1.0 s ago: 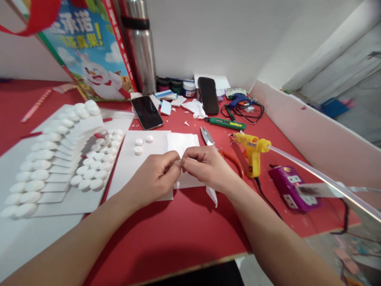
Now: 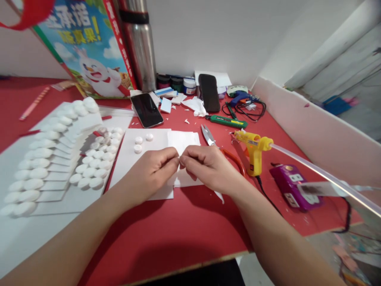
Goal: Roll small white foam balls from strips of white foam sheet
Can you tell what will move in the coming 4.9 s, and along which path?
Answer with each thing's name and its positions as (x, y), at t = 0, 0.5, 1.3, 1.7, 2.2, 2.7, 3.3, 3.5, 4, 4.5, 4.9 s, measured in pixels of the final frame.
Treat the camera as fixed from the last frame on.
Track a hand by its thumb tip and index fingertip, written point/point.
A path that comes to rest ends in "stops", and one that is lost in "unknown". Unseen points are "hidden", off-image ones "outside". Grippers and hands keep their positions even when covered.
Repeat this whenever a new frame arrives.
white foam strip: (218, 195) (177, 157) (172, 160) (211, 194) (207, 194) (195, 179) (203, 182) (202, 182) (201, 182) (199, 181) (198, 182)
left hand: (178, 160)/(170, 173) (172, 151)/(176, 171) (173, 159)/(172, 167) (180, 154)/(173, 167) (176, 156)/(176, 163) (173, 150)/(179, 151) (175, 153)/(183, 155) (175, 152)/(182, 153) (176, 152)/(182, 158) (175, 152)/(180, 158) (176, 152)/(179, 161)
right hand: (184, 160)/(189, 172) (187, 157)/(188, 168) (182, 161)/(180, 168) (182, 156)/(186, 168) (183, 152)/(185, 165) (185, 136)/(180, 154) (184, 146)/(182, 157) (183, 147)/(184, 155) (179, 151)/(185, 154) (177, 148)/(184, 154) (176, 148)/(183, 154)

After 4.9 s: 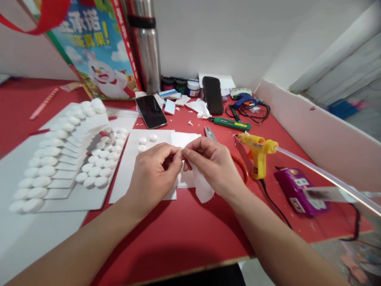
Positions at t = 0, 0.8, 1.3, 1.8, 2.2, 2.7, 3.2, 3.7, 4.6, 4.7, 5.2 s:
white foam strip: (202, 184) (201, 185) (204, 186) (202, 180) (203, 180) (207, 183) (187, 151) (203, 184) (199, 190) (199, 189) (202, 191)
left hand: (180, 154)/(183, 163) (181, 155)/(183, 165) (183, 158)/(184, 154) (184, 158)/(192, 146) (182, 156)/(190, 153) (182, 153)/(185, 154) (178, 150)/(181, 149) (179, 151)/(182, 151) (179, 154)/(186, 152) (180, 157)/(189, 149) (182, 154)/(194, 154)
right hand: (181, 149)/(187, 155) (182, 151)/(186, 155) (185, 152)/(190, 156) (186, 150)/(189, 153) (183, 151)/(189, 154) (180, 156)/(191, 154) (188, 154)/(187, 152) (184, 152)/(189, 152) (181, 152)/(183, 160) (183, 151)/(186, 158) (187, 153)/(186, 157)

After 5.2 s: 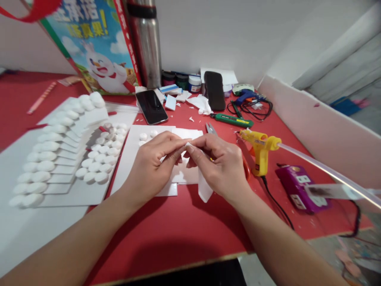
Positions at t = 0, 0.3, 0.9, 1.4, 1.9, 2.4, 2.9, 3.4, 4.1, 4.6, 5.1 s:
white foam strip: (204, 187) (205, 185) (207, 165) (206, 167) (210, 166) (210, 166) (208, 174) (208, 171) (206, 183) (201, 181) (203, 181)
left hand: (184, 150)/(196, 149) (185, 149)/(195, 149) (181, 146)/(187, 145) (182, 146)/(188, 146) (180, 145)/(185, 146) (180, 145)/(186, 148) (181, 146)/(189, 148) (181, 146)/(188, 148) (180, 147)/(187, 148) (183, 150)/(190, 137) (182, 148)/(192, 144)
right hand: (188, 148)/(188, 153) (187, 148)/(185, 151) (216, 116)/(215, 141) (207, 134)/(220, 146) (212, 136)/(218, 144) (209, 129)/(211, 140) (191, 139)/(184, 141) (190, 146)/(190, 156) (180, 148)/(189, 149) (184, 145)/(190, 147) (185, 144)/(189, 147)

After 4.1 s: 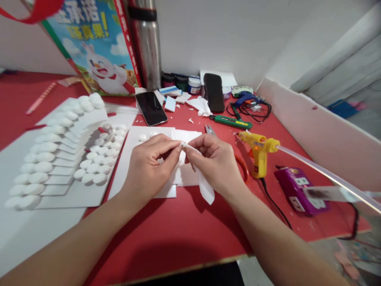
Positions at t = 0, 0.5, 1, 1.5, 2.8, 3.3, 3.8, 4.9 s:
white foam strip: (205, 185) (200, 183) (202, 183) (209, 170) (210, 172) (185, 144) (200, 179) (203, 169)
left hand: (179, 148)/(186, 150) (182, 152)/(189, 138) (182, 150)/(191, 145) (181, 150)/(190, 148) (182, 146)/(187, 146) (184, 148)/(188, 147) (180, 151)/(191, 140) (184, 148)/(188, 146)
right hand: (179, 149)/(188, 151) (183, 146)/(189, 149) (184, 146)/(188, 148) (191, 140)/(184, 150) (186, 143)/(190, 146) (185, 147)/(192, 152) stops

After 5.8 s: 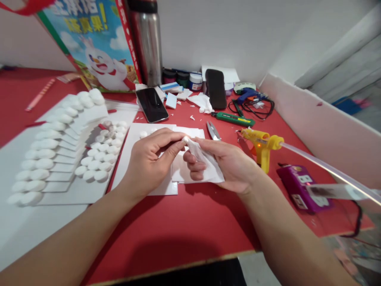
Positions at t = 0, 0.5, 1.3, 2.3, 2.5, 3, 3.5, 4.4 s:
white foam strip: (206, 160) (186, 141) (189, 143) (191, 141) (191, 141) (185, 141) (188, 142) (195, 153)
left hand: (184, 144)/(190, 142) (185, 144)/(190, 143) (188, 145)/(195, 143) (181, 150)/(199, 132) (185, 147)/(196, 137) (186, 144)/(193, 142) (187, 145)/(191, 142) (186, 142)/(189, 142)
right hand: (193, 139)/(190, 147) (189, 142)/(188, 152) (192, 146)/(187, 155) (191, 145)/(188, 155) (192, 145)/(187, 153) (187, 145)/(185, 150) (192, 144)/(189, 150) (188, 147)/(188, 148)

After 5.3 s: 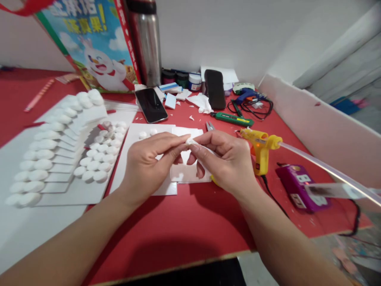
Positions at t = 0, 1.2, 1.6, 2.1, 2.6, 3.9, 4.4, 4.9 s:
white foam strip: (190, 142) (190, 143) (191, 144) (194, 156) (187, 140) (199, 148) (200, 151) (192, 150)
left hand: (187, 147)/(197, 140) (184, 141)/(184, 141) (181, 138)/(182, 143) (187, 145)/(190, 143) (185, 144)/(191, 140) (185, 142)/(191, 138) (187, 144)/(196, 140) (187, 144)/(191, 142)
right hand: (188, 144)/(192, 151) (187, 144)/(189, 141) (187, 145)/(192, 139) (187, 146)/(191, 155) (185, 141)/(188, 150) (203, 123)/(185, 137) (196, 136)/(193, 146) (189, 149)/(185, 151)

